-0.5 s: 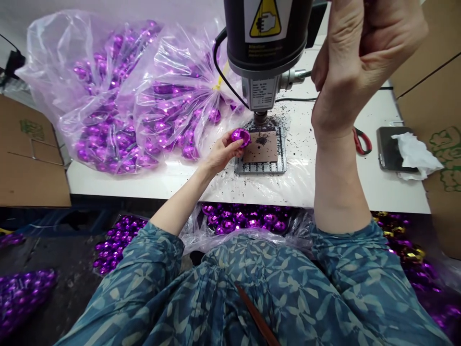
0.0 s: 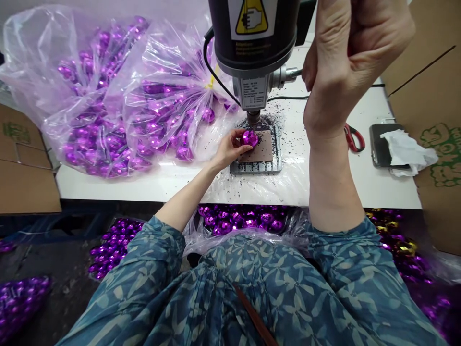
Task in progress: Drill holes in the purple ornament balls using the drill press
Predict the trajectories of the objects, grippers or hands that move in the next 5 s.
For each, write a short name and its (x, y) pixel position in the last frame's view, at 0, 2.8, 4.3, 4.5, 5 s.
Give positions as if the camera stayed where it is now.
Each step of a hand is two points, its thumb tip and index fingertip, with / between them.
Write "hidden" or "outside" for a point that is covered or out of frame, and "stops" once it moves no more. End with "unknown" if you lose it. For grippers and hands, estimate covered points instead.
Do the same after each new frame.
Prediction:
purple ornament ball: (208, 115) (208, 115) (204, 134) (199, 138) (232, 137)
left hand: (252, 148)/(246, 132) (279, 234)/(291, 240) (202, 126)/(205, 126) (199, 137)/(195, 126) (232, 129)/(230, 125)
right hand: outside/(301, 34) outside/(298, 33) outside outside outside

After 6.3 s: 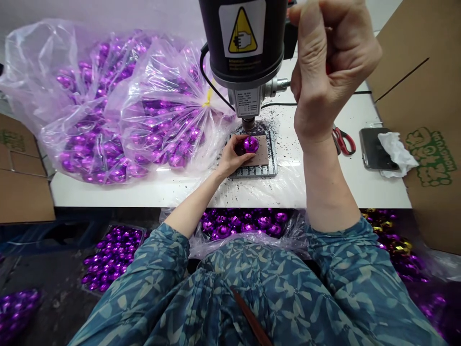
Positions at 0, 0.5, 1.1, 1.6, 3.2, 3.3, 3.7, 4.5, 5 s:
drill press feed lever: (288, 84) (287, 84) (284, 92) (285, 95) hidden (286, 77) (283, 76) (284, 78) (287, 80)
purple ornament ball: hidden hidden hidden hidden hidden hidden (224, 112) (218, 133) (243, 143)
left hand: (256, 154)/(247, 138) (256, 153)/(248, 140) (256, 153)/(248, 140) (255, 154)/(248, 140) (236, 219)/(244, 211) (220, 166)/(227, 162) (229, 116)/(226, 114) (211, 126)/(218, 121) (245, 148)/(241, 133)
right hand: outside/(285, 14) (317, 1)/(291, 8) (311, 56)/(292, 50) (305, 88)/(294, 75) unknown

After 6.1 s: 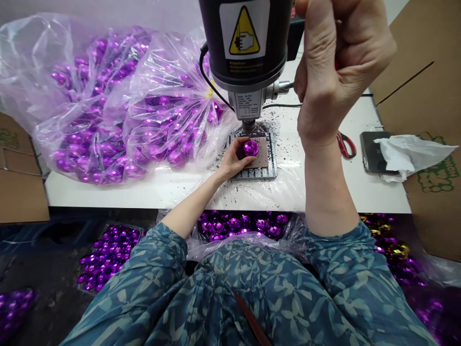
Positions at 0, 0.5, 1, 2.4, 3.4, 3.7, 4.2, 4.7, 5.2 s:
drill press feed lever: (290, 86) (288, 92) (287, 99) hidden (290, 80) (289, 83) (289, 85) stops
purple ornament ball: (214, 113) (214, 113) (214, 113) (214, 113) (211, 116) (210, 117) (239, 142) (248, 145) (250, 148)
left hand: (255, 158)/(248, 140) (255, 159)/(248, 140) (256, 159)/(248, 141) (233, 224)/(249, 224) unknown
right hand: outside/(299, 1) (318, 54)/(297, 49) (307, 105)/(290, 91) unknown

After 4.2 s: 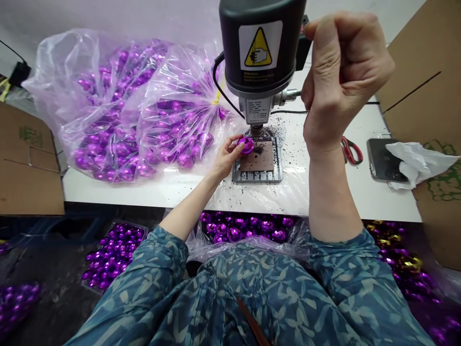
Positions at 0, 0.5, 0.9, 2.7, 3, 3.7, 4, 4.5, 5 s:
purple ornament ball: (246, 145) (254, 148) (257, 151) hidden hidden hidden hidden hidden hidden
purple ornament ball: hidden hidden hidden hidden hidden hidden (206, 139) (209, 140) (211, 126)
left hand: (243, 142)/(242, 136) (256, 152)/(249, 141) (261, 160)/(255, 145) (223, 238)/(229, 227) (222, 248)/(233, 240) (213, 136)/(218, 129) (203, 146)/(199, 131) (204, 152)/(218, 145) (216, 135)/(215, 121)

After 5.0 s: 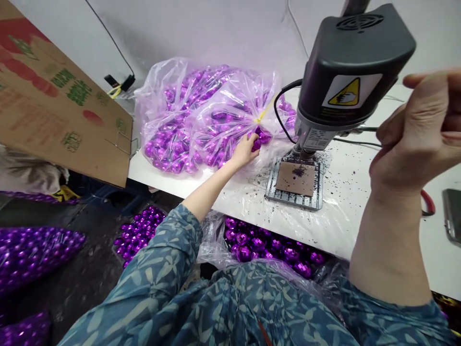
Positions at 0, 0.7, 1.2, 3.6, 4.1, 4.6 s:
purple ornament ball: (254, 142) (282, 167) (293, 172) hidden hidden hidden
left hand: (257, 151)/(259, 139) (283, 167)/(279, 159) (296, 178)/(289, 165) (279, 267)/(291, 258) (263, 144)/(265, 138) (269, 142)/(262, 128)
right hand: (426, 72)/(407, 80) (435, 81)/(389, 82) (436, 83)/(389, 84) unknown

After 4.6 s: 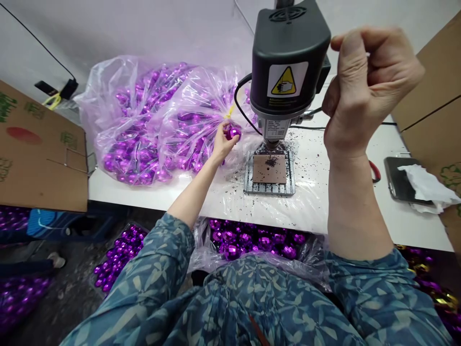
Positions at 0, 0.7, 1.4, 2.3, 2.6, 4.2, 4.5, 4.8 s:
drill press feed lever: (316, 111) (316, 114) (318, 115) (313, 124) (311, 127) (314, 115) stops
purple ornament ball: (233, 132) (261, 158) (267, 161) (270, 165) (269, 165) hidden hidden hidden
purple ornament ball: (220, 162) (220, 162) (220, 162) (220, 162) (220, 162) (215, 148) (218, 146) (240, 154)
left hand: (240, 136)/(232, 123) (263, 164)/(257, 152) (271, 170)/(264, 155) (274, 172)/(266, 159) (274, 173)/(266, 159) (220, 161)/(223, 159) (227, 149)/(223, 141) (232, 144)/(240, 142)
right hand: (360, 27)/(325, 48) (355, 35)/(321, 52) (348, 48)/(324, 55) (344, 101)/(328, 94) (333, 127)/(320, 115) (340, 41)/(328, 68) (348, 42)/(325, 62) (345, 36)/(338, 73)

